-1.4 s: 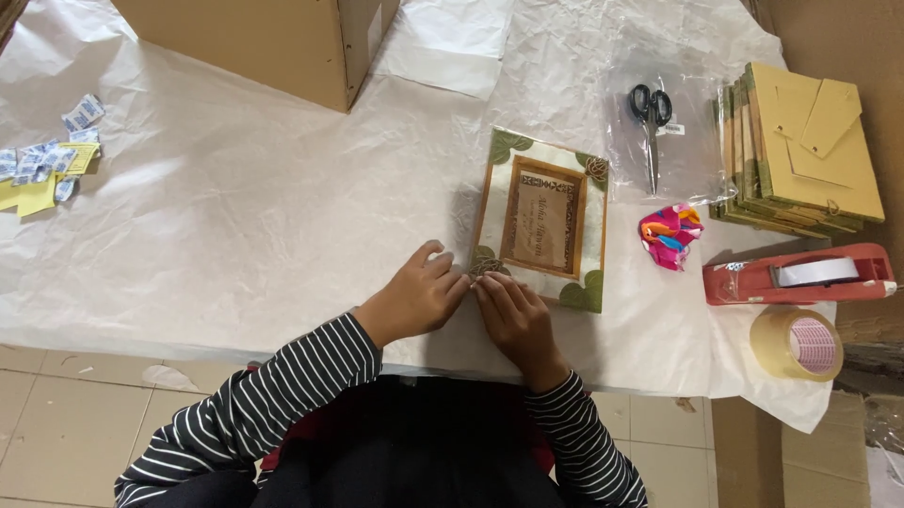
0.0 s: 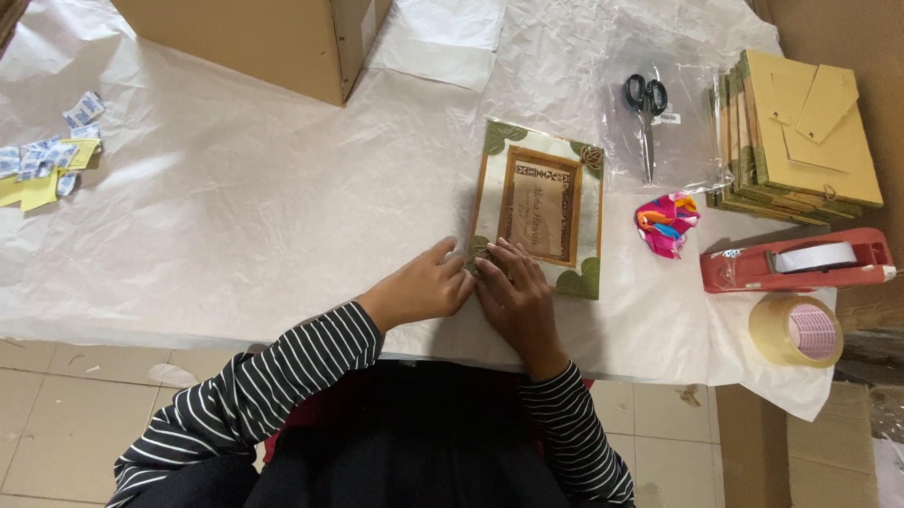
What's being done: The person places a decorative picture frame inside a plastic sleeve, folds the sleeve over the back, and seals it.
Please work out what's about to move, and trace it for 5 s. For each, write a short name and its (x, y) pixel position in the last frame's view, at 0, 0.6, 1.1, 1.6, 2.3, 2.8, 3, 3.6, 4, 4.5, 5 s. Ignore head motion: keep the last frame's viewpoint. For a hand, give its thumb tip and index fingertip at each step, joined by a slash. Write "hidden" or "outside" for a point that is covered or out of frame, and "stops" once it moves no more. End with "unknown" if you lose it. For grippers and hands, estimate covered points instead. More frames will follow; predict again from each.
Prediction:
decorative picture frame in clear plastic sleeve: (537, 209) (543, 208) (541, 205) (541, 203) (543, 194) (546, 192) (545, 190) (509, 169) (504, 164) (503, 164) (520, 187)
left hand: (469, 274)/(463, 279) (470, 271)/(466, 279) (462, 269)/(463, 271) (454, 269)/(451, 279) (456, 265)/(451, 272) (460, 258)/(457, 256) (454, 263)/(454, 261) (448, 264)/(445, 272) (458, 258)/(450, 263) (454, 243)/(476, 231) (485, 248)/(505, 222)
right hand: (472, 279)/(475, 261) (474, 278)/(476, 261) (476, 269)/(485, 268) (477, 267)/(494, 281) (474, 260)/(491, 267) (479, 254)/(488, 253) (484, 253)/(493, 258) (479, 254)/(488, 259) (477, 252)/(488, 241) (476, 259)/(481, 260) (500, 273)/(514, 248)

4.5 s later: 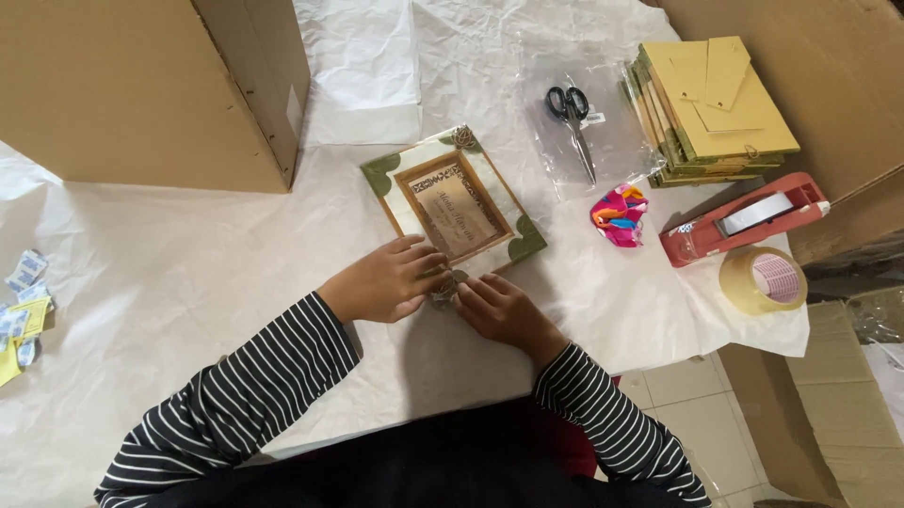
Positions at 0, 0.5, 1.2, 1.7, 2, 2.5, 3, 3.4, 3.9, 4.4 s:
decorative picture frame in clear plastic sleeve: (452, 210) (470, 246) (563, 323) (539, 320) (518, 305) (523, 316) (571, 338) (581, 337) (627, 370) (632, 374)
left hand: (426, 297)/(444, 279) (455, 307)/(467, 279) (497, 314)/(488, 283) (495, 284)/(487, 256) (478, 244)/(480, 219) (504, 210)/(539, 187) (581, 291)/(583, 290) (595, 292)/(599, 295) (643, 355)/(644, 348) (655, 363)/(657, 360)
right hand: (452, 306)/(457, 304) (475, 331)/(481, 305) (511, 320)/(497, 313) (500, 291)/(498, 280) (478, 245)/(483, 243) (548, 229)/(547, 224) (605, 303)/(599, 296) (623, 305)/(599, 290) (655, 358)/(655, 348) (677, 362)/(649, 350)

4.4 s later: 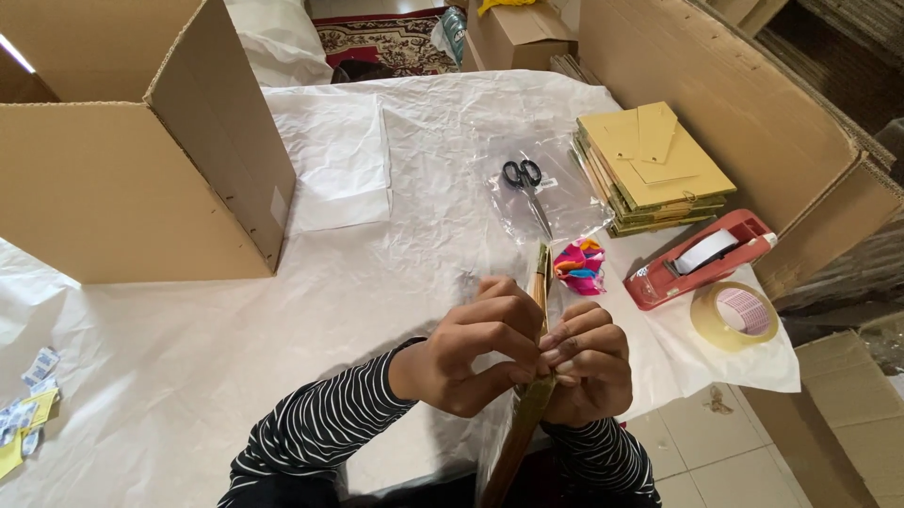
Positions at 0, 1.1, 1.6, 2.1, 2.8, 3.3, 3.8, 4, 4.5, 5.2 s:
decorative picture frame in clear plastic sleeve: (527, 387) (485, 316) (471, 309) (454, 323) (432, 319) (423, 330) (435, 342) (439, 358) (444, 384) (445, 414)
left hand: (528, 370)/(537, 370) (480, 212)/(491, 215) (479, 209)/(485, 211) (481, 217)/(486, 221) (458, 203)/(465, 211) (460, 205)/(470, 207) (478, 216)/(488, 220) (487, 236)/(495, 239) (496, 284)/(508, 286) (495, 324)/(498, 322)
right hand: (567, 373)/(556, 369) (511, 218)/(530, 198) (511, 222)/(507, 228) (511, 233)/(508, 242) (496, 220)/(493, 223) (493, 216)/(490, 231) (517, 245)/(494, 227) (502, 262)/(499, 246) (521, 286)/(516, 293) (519, 330)/(522, 340)

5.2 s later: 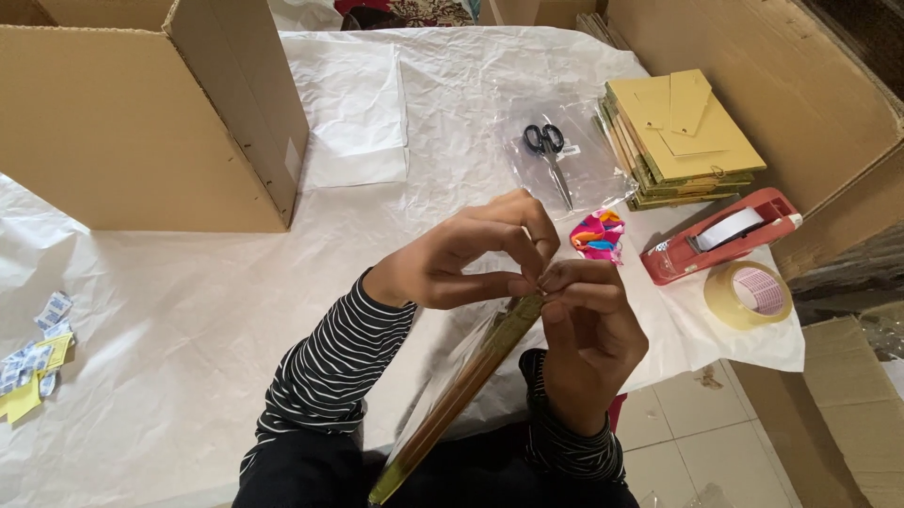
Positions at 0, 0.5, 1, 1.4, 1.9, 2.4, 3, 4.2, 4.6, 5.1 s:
decorative picture frame in clear plastic sleeve: (472, 378) (492, 342) (493, 342) (500, 349) (498, 344) (476, 341) (455, 345) (453, 347) (465, 342) (445, 347)
left hand: (531, 288)/(533, 287) (527, 278)/(537, 282) (527, 273)/(538, 278) (527, 279)/(542, 285) (530, 259)/(541, 276) (509, 243)/(496, 283) (474, 247)/(463, 304) (435, 222)/(461, 291) (438, 234)/(473, 307) (449, 264)/(444, 321)
right hand: (552, 296)/(553, 307) (536, 291)/(542, 288) (554, 295)/(556, 281) (548, 315)/(549, 310) (549, 306)/(550, 296) (505, 310)/(512, 297) (490, 338)/(484, 330) (465, 347)/(473, 327) (486, 332)/(495, 321) (469, 345)/(472, 341)

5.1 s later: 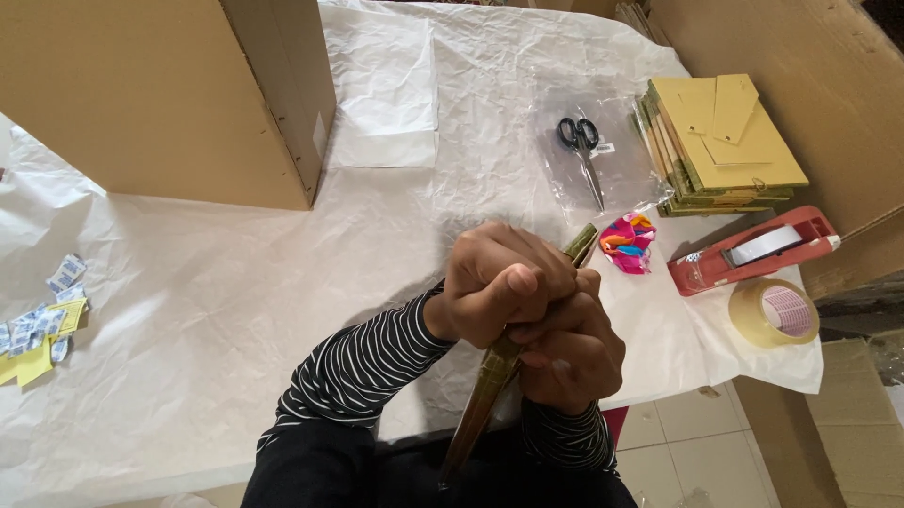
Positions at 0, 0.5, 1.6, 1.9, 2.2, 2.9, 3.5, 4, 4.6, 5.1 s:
decorative picture frame in clear plastic sleeve: (506, 356) (501, 351) (505, 355) (500, 351) (496, 350) (489, 348) (501, 346) (489, 281) (488, 262) (484, 257)
left hand: (535, 274)/(508, 329) (519, 249)/(503, 321) (523, 262)/(511, 318) (504, 241)/(505, 306) (492, 239)/(499, 308) (486, 267)/(492, 326) (477, 251)/(504, 324) (487, 108)/(510, 153) (496, 119)/(503, 144) (484, 119)/(495, 149)
right hand: (526, 354)/(524, 348) (529, 352)/(527, 343) (539, 333)/(528, 325) (539, 333)/(532, 321) (527, 332)/(525, 319) (516, 336)/(518, 333) (524, 318)/(530, 335) (532, 153)/(522, 170) (500, 117)/(515, 155) (478, 108)/(507, 150)

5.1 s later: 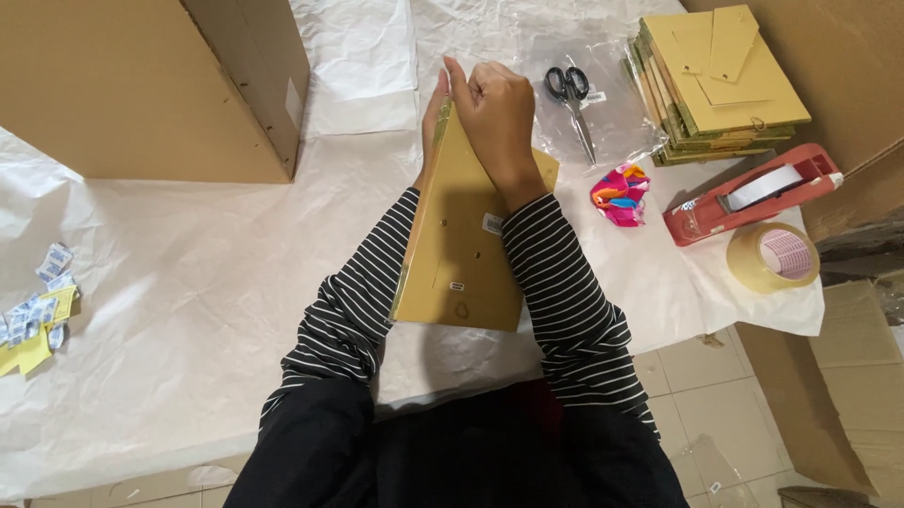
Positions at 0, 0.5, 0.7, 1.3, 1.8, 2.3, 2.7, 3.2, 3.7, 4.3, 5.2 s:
decorative picture frame in clear plastic sleeve: (468, 226) (470, 233) (474, 232) (510, 214) (500, 219) (527, 231) (531, 238) (532, 243) (520, 256) (516, 261) (462, 242)
left hand: (455, 74)/(470, 108) (447, 73)/(461, 114) (445, 70)/(457, 115) (488, 109)/(492, 110) (472, 111)/(486, 119) (494, 116)/(502, 124) (499, 118)/(505, 130) (500, 115)/(501, 139) (496, 118)/(491, 152) (489, 100)/(476, 151) (479, 95)/(476, 141)
right hand: (448, 63)/(483, 108) (447, 61)/(479, 115) (460, 52)/(486, 112) (519, 56)/(526, 115) (501, 102)/(493, 114) (522, 107)/(513, 124) (529, 93)/(525, 139) (534, 92)/(532, 143) (521, 107)/(519, 150) (508, 119)/(501, 154) (500, 119)/(497, 165)

